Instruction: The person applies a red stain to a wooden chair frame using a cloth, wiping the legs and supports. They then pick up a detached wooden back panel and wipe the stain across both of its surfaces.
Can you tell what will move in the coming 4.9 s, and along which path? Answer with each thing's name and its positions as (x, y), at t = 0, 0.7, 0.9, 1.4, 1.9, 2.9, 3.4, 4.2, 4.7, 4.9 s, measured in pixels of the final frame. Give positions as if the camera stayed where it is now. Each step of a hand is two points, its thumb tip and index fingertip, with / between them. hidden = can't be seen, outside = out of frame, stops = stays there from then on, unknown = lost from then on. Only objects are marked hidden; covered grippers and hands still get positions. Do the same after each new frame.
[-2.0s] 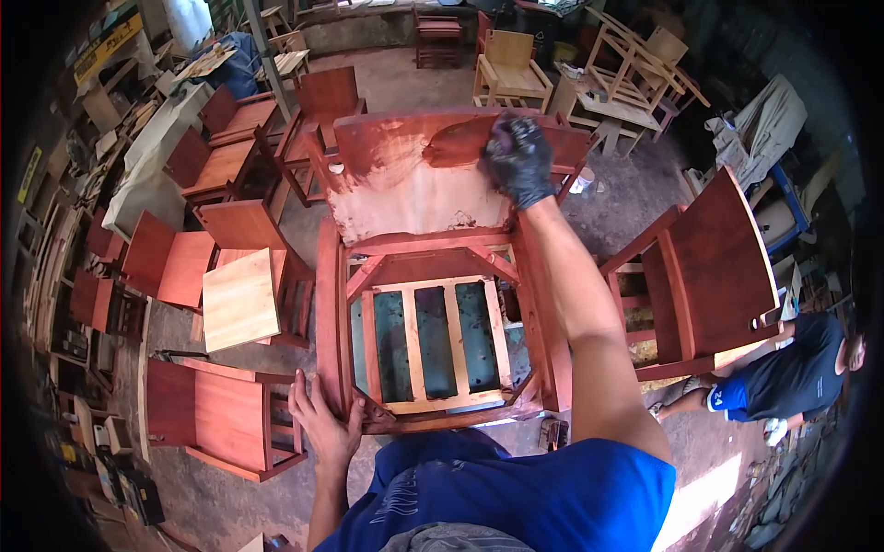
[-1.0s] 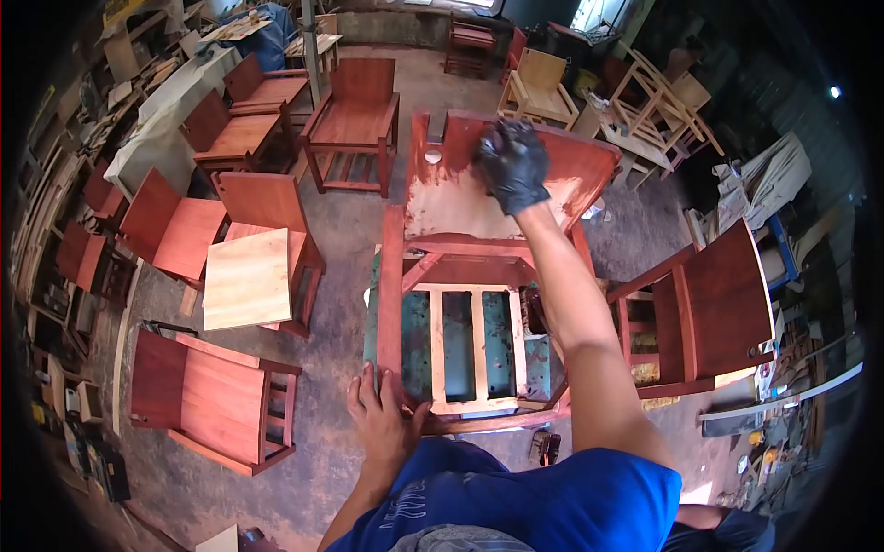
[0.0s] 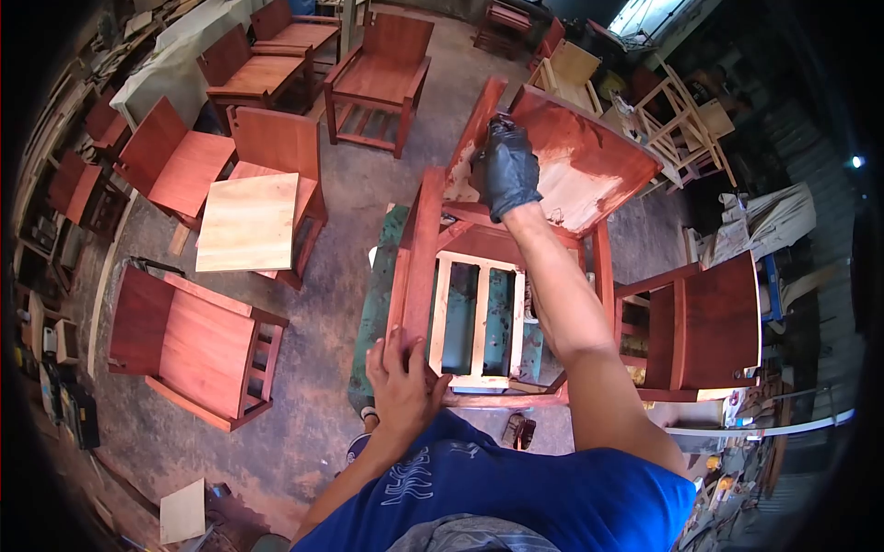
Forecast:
purple stain-soaked cloth: (497, 134) (499, 128) (452, 176) (498, 189) (458, 173) (505, 188) (495, 177) (457, 207) (457, 202) (477, 157)
right hand: (483, 151)/(488, 133) (508, 142)/(505, 132) (482, 144)/(486, 129) (501, 184)/(502, 130) (464, 149)/(460, 138) (508, 187)/(501, 161) (498, 186)/(486, 171) (460, 215)/(453, 202) (451, 194)/(449, 186) (473, 169)/(472, 162)

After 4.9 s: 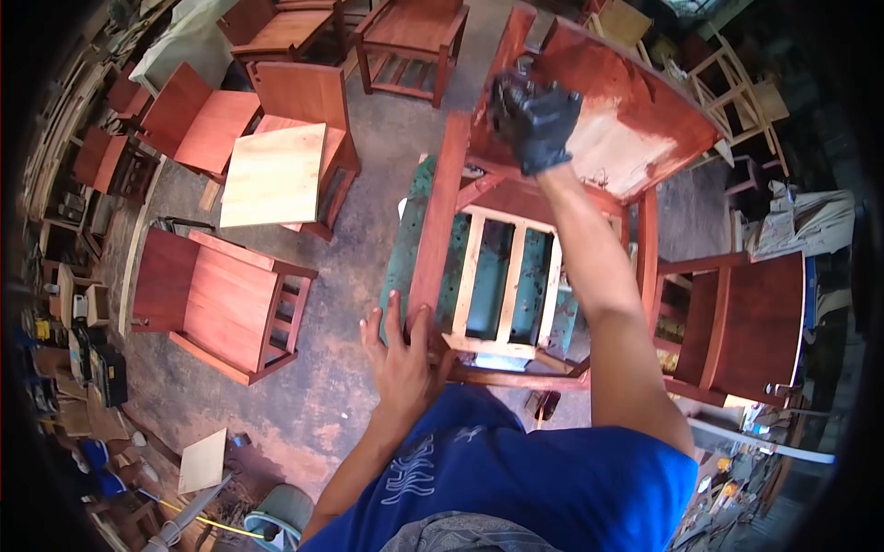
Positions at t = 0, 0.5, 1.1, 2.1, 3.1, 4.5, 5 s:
purple stain-soaked cloth: (506, 102) (482, 141) (486, 151) (482, 165) (586, 146) (506, 127) (564, 74)
right hand: (501, 115)/(499, 107) (483, 140)/(477, 127) (490, 156)/(481, 148) (485, 163)/(481, 160) (574, 142)/(575, 134) (510, 130)/(501, 113) (550, 89)/(558, 74)

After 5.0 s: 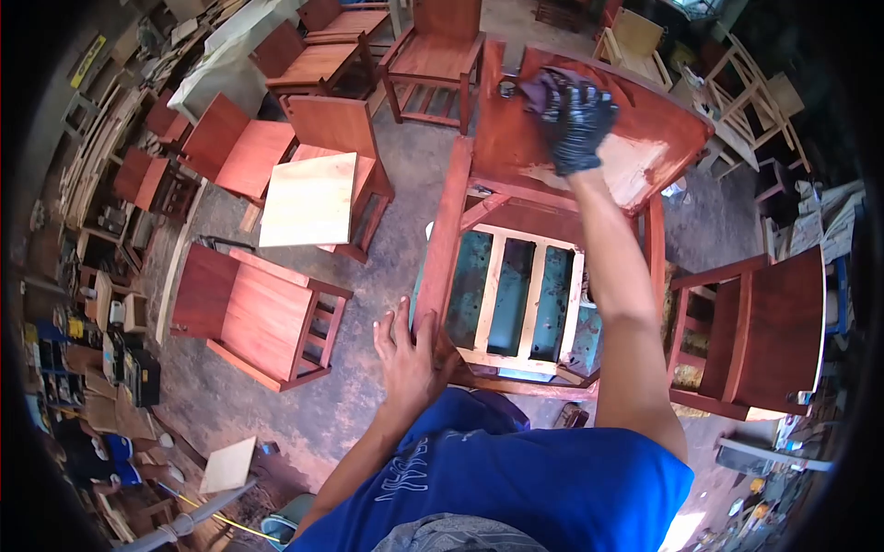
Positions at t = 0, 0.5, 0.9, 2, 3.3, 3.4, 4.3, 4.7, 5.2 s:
purple stain-soaked cloth: (543, 92) (536, 91) (479, 81) (709, 311) hidden hidden hidden (732, 282) (608, 150)
right hand: (532, 108)/(537, 94) (528, 95)/(532, 76) (476, 101)/(474, 89) (699, 299)/(700, 290) (593, 274)/(596, 261) (593, 275)/(596, 261) (621, 278)/(622, 263) (737, 269)/(738, 249) (611, 151)/(609, 139)

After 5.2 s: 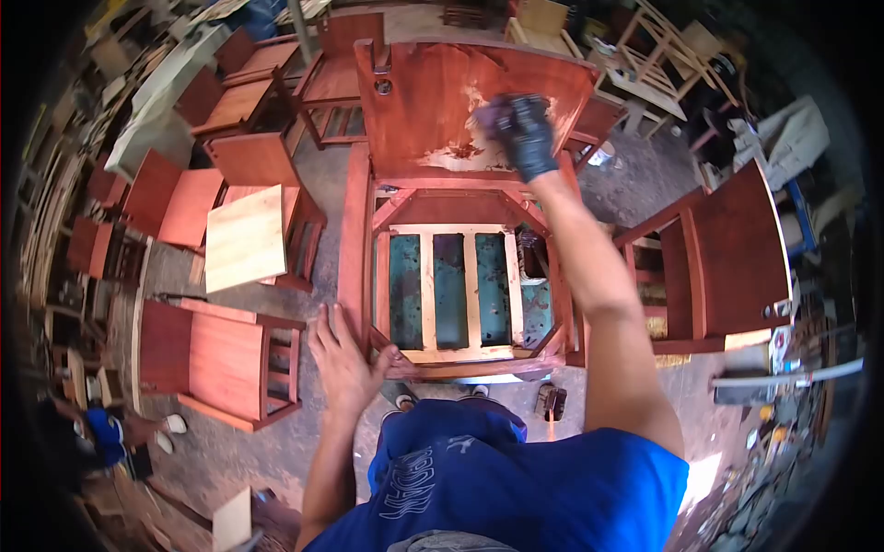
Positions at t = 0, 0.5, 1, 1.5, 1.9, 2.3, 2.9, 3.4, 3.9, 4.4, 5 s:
purple stain-soaked cloth: (493, 119) (453, 126) (515, 148) (520, 174) (547, 145) (546, 154) (526, 99) (511, 122) (496, 158) (509, 170) (503, 156)
right hand: (497, 119)/(492, 108) (465, 117)/(471, 112) (526, 140)/(530, 137) (526, 185)/(526, 185) (566, 148)/(564, 153) (561, 155)/(558, 153) (544, 109)/(551, 104) (529, 121)/(528, 118) (487, 152)/(485, 145) (528, 166)/(529, 160) (526, 154)/(526, 150)

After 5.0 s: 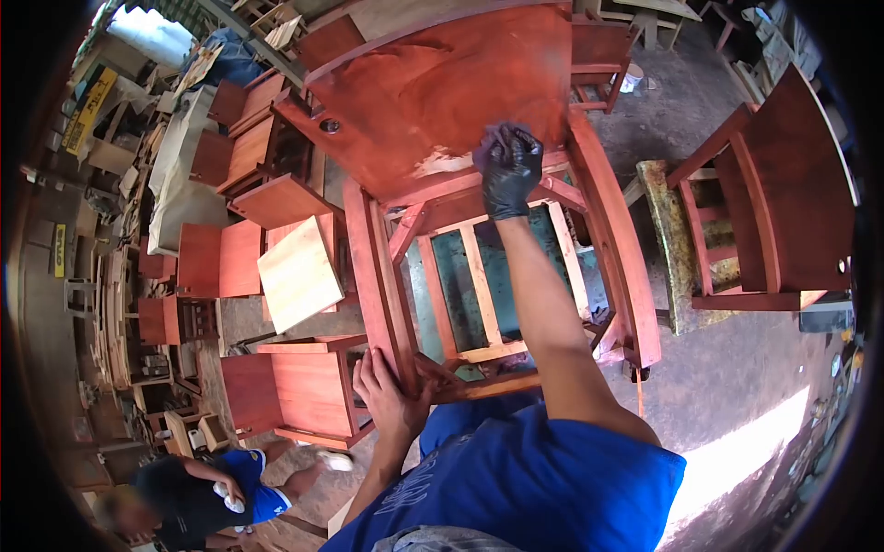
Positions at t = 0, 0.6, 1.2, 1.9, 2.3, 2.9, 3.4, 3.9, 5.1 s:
purple stain-soaked cloth: (497, 144) (430, 183) (541, 148) (481, 154) (493, 169) (397, 183) (439, 181) (450, 124) (575, 279)
left hand: (432, 382)/(373, 350) (432, 383)/(375, 351) (427, 383)/(373, 350) (426, 383)/(374, 353) (423, 382)/(373, 354) (420, 382)/(375, 353) (415, 384)/(372, 356) (415, 384)/(370, 355) (416, 396)/(363, 367)
right hand: (523, 132)/(522, 126) (462, 165)/(463, 170) (572, 145)/(571, 141) (499, 152)/(498, 148) (468, 171)/(465, 171) (409, 173)/(406, 166) (435, 180)/(428, 171) (428, 144)/(420, 134) (576, 251)/(567, 238)

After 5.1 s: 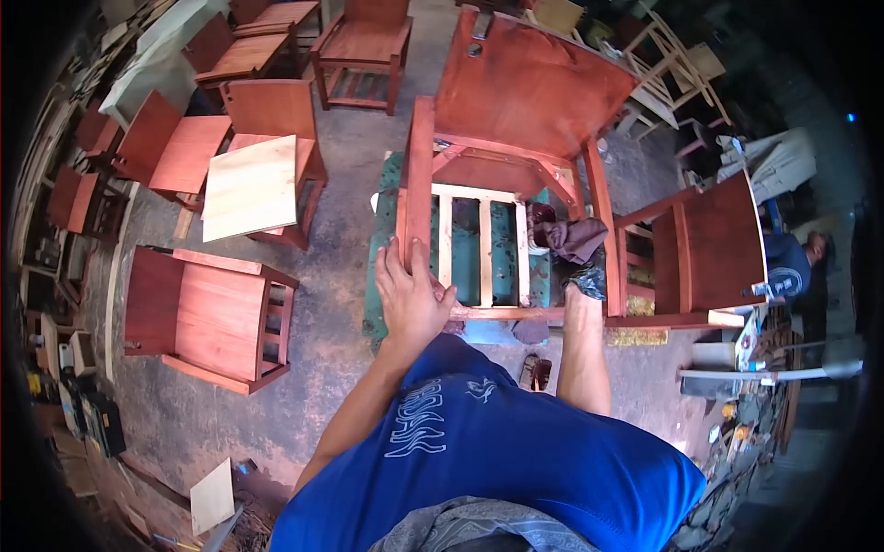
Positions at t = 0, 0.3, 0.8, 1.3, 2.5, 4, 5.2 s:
purple stain-soaked cloth: (573, 239) (644, 237) (666, 257) (663, 161) (617, 71) (521, 22) (500, 87)
right hand: (581, 218)/(576, 209) (655, 231)/(662, 218) (676, 252)/(680, 242) (672, 159)/(679, 151) (615, 56)/(613, 54) (517, 28)/(514, 17) (501, 96)/(492, 88)

